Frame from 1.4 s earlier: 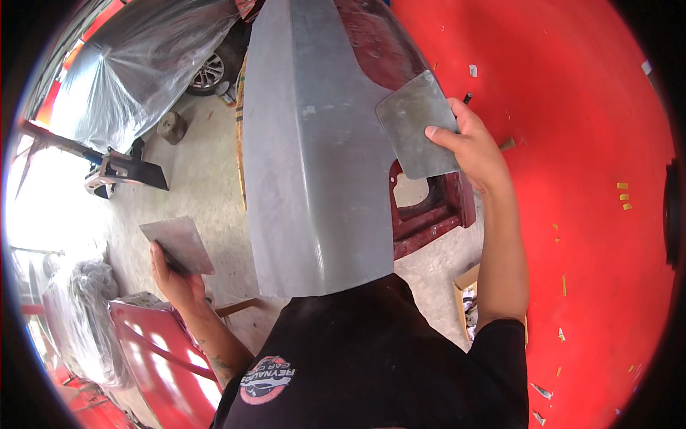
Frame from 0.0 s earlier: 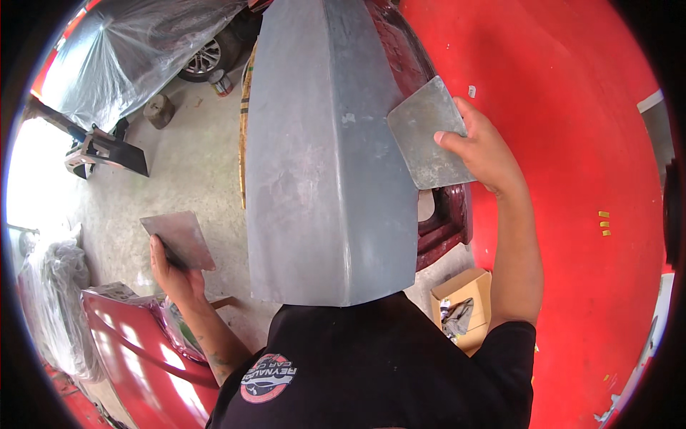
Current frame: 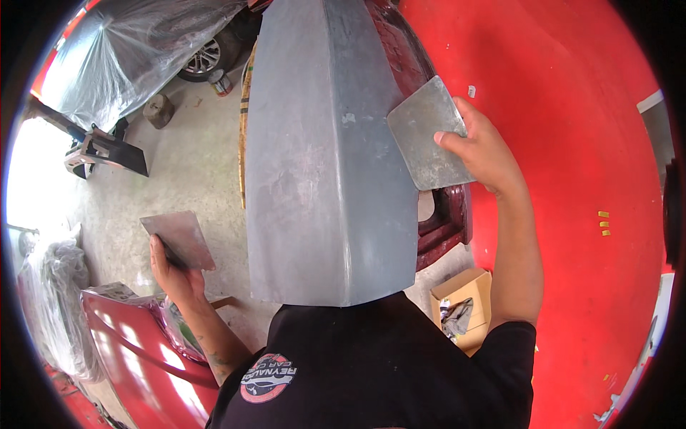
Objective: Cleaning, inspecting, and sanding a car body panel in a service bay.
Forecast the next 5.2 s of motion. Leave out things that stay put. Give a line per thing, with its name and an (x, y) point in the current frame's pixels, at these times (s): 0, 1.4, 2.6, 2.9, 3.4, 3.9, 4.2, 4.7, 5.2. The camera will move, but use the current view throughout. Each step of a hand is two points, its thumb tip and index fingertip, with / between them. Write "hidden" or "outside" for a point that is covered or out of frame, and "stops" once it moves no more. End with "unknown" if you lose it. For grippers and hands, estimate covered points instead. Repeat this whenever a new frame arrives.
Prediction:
rounded-corner grey metal spreader: (431, 135) (414, 161) (429, 155) (426, 159) (454, 125) (382, 87) (365, 112) (358, 180) (367, 190)
sharp-cornered steel spreader: (180, 240) (193, 221) (192, 228) (191, 228) (183, 233) (192, 230) (195, 228) (197, 228) (202, 224)
left hand: (154, 240)/(161, 227) (162, 217)/(171, 205) (163, 225)/(171, 213) (162, 223)/(171, 212) (155, 232)/(164, 218) (162, 225)/(170, 217) (165, 224)/(173, 217) (167, 222)/(176, 217) (172, 215)/(180, 211)
right hand: (438, 137)/(438, 106) (430, 158)/(432, 122) (438, 156)/(447, 118) (439, 163)/(445, 121) (463, 130)/(467, 107) (391, 90)/(395, 67) (380, 126)/(369, 98) (379, 169)/(363, 142) (388, 195)/(377, 165)

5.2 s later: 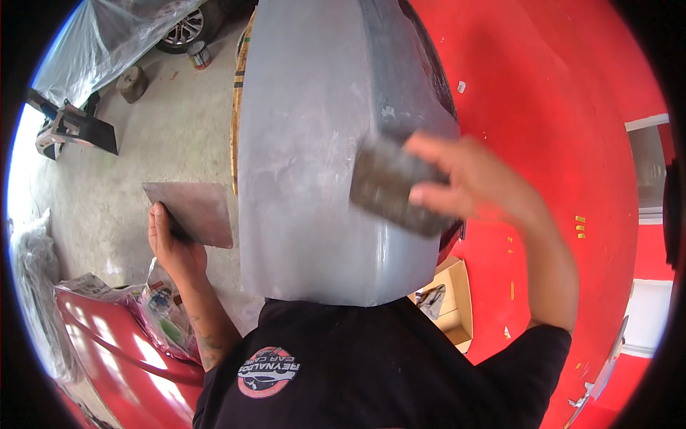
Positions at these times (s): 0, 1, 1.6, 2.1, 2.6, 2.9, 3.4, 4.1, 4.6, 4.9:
rounded-corner grey metal spreader: (402, 187) (443, 209) (447, 221) (458, 239) (462, 231) (464, 228) (460, 234) (462, 237) (448, 252) (449, 252)
sharp-cornered steel spreader: (193, 213) (200, 194) (195, 191) (195, 205) (194, 231) (195, 235) (196, 234) (200, 225) stops
left hand: (157, 204)/(166, 198) (159, 187)/(173, 169) (154, 186)/(169, 167) (153, 201)/(167, 180) (155, 234)/(166, 209) (155, 240)/(165, 214) (157, 239)/(166, 211) (158, 229)/(169, 201) (160, 228)/(171, 200) (155, 225)/(168, 201)
right hand: (425, 194)/(413, 162) (457, 222)/(457, 194) (457, 237)/(459, 213) (469, 252)/(468, 223) (475, 242)/(474, 211) (477, 238)/(476, 207) (473, 242)/(472, 208) (475, 243)/(476, 214) (464, 260)/(456, 231) (462, 260)/(460, 236)

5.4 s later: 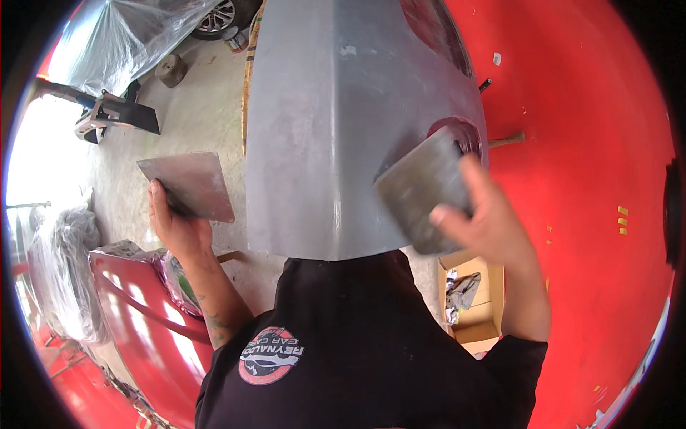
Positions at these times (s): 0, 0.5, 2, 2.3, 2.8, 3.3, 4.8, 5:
rounded-corner grey metal spreader: (427, 193) (445, 73) (428, 60) (417, 58) (438, 38) (409, 13) (412, 18) (413, 19)
sharp-cornered steel spreader: (190, 187) (185, 195) (191, 172) stops
left hand: (152, 188)/(161, 169) (149, 197)/(160, 181) (160, 170)/(169, 160) (161, 167)/(170, 157) (159, 174)/(168, 161) (159, 174)/(167, 166) stops
right hand: (438, 208)/(441, 171) (453, 70)/(454, 43) (430, 62)/(433, 24) (415, 55)/(416, 26) (433, 35)/(444, 10) (401, 22)/outside (403, 30)/(438, 4) (406, 27)/(440, 6)

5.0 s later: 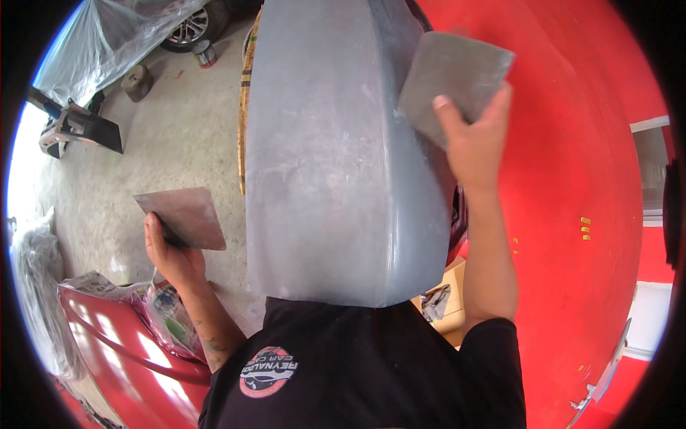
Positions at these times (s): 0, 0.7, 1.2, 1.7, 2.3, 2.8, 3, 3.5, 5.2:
rounded-corner grey metal spreader: (452, 86) (472, 73) (472, 92) (465, 100) (465, 105) (469, 99) (458, 98) (453, 86) (524, 215)
sharp-cornered steel spreader: (184, 218) (182, 216) (183, 214) (184, 214) (183, 216) (185, 215) (188, 214) (185, 215) (339, 70)
left hand: (151, 218)/(157, 208) (149, 218)/(156, 208) (149, 216)/(157, 205) (147, 217)/(156, 201) (150, 216)/(158, 205) (150, 216)/(157, 205) (153, 215)/(159, 204) (148, 220)/(156, 204) (328, 45)/(317, 41)
right hand: (446, 95)/(476, 77) (456, 81)/(474, 64) (467, 99)/(482, 81) (459, 107)/(480, 88) (459, 110)/(479, 92) (462, 105)/(482, 87) (452, 105)/(474, 83) (448, 95)/(470, 74) (523, 221)/(533, 208)

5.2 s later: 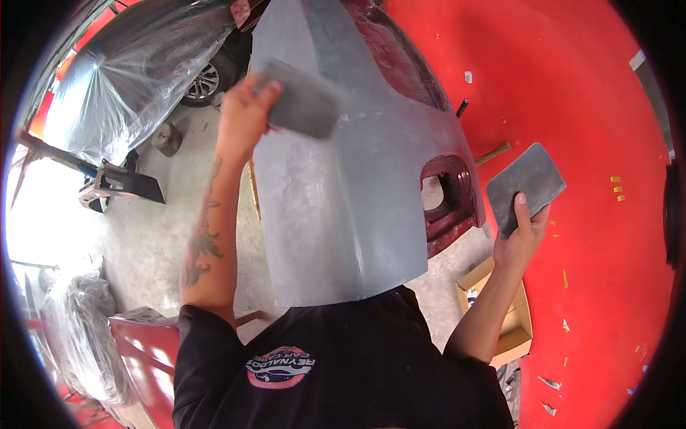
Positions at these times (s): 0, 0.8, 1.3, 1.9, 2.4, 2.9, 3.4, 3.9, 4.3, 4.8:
rounded-corner grey metal spreader: (525, 188) (412, 107) (390, 97) (382, 93) (377, 91) (372, 87) (365, 88) (355, 103) (388, 168) (431, 106)
sharp-cornered steel spreader: (298, 100) (241, 252) (243, 251) (230, 255) (225, 257) (224, 255) (224, 253) (221, 269) (216, 268) (247, 247)
left hand: (279, 84)/(276, 82) (211, 239)/(216, 229) (213, 245)/(217, 235) (200, 244)/(205, 236) (196, 248)/(201, 237) (196, 248)/(201, 237) (194, 248)/(199, 237) (190, 265)/(193, 252) (187, 262)/(190, 252) (210, 237)/(213, 221)
right hand: (523, 194)/(535, 178) (416, 106)/(413, 67) (396, 91)/(380, 57) (385, 90)/(371, 51) (380, 87)/(358, 55) (373, 84)/(352, 56) (366, 82)/(343, 51) (357, 103)/(339, 73) (393, 173)/(375, 144) (433, 98)/(432, 87)

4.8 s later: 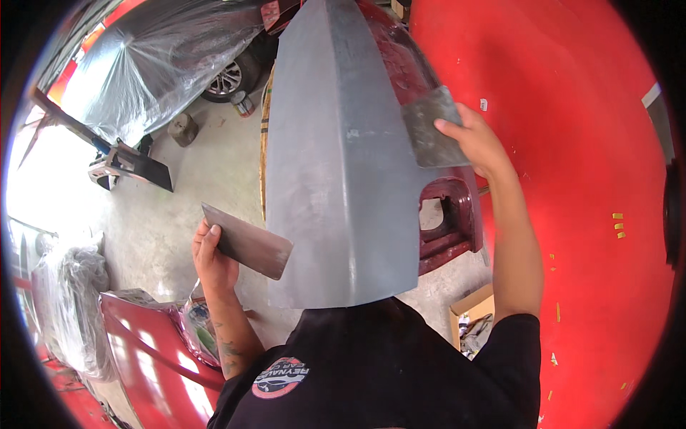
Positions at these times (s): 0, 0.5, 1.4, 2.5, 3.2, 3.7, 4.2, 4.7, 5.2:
rounded-corner grey metal spreader: (436, 129) (356, 274) hidden (537, 291) (515, 163) (436, 59) (345, 6) outside (332, 24)
sharp-cornered steel spreader: (247, 242) (250, 338) (356, 375) (501, 236) (500, 162) (480, 271) (508, 149) (514, 153) (511, 176)
left hand: (213, 228)/(218, 214) (221, 336)/(220, 319) (365, 392)/(360, 379) (507, 221)/(507, 222) (489, 120)/(497, 136) (427, 286)/(426, 255) (501, 139)/(476, 164) (509, 156)/(497, 170) (514, 195)/(510, 198)
right hand: (438, 121)/(440, 110) (370, 285)/(368, 251) (388, 373)/(385, 369) (539, 285)/(540, 279) (522, 166)/(514, 154) (446, 61)/(438, 59) (351, 5)/(345, 1) (358, 3)/(354, 0) (339, 19)/(318, 14)

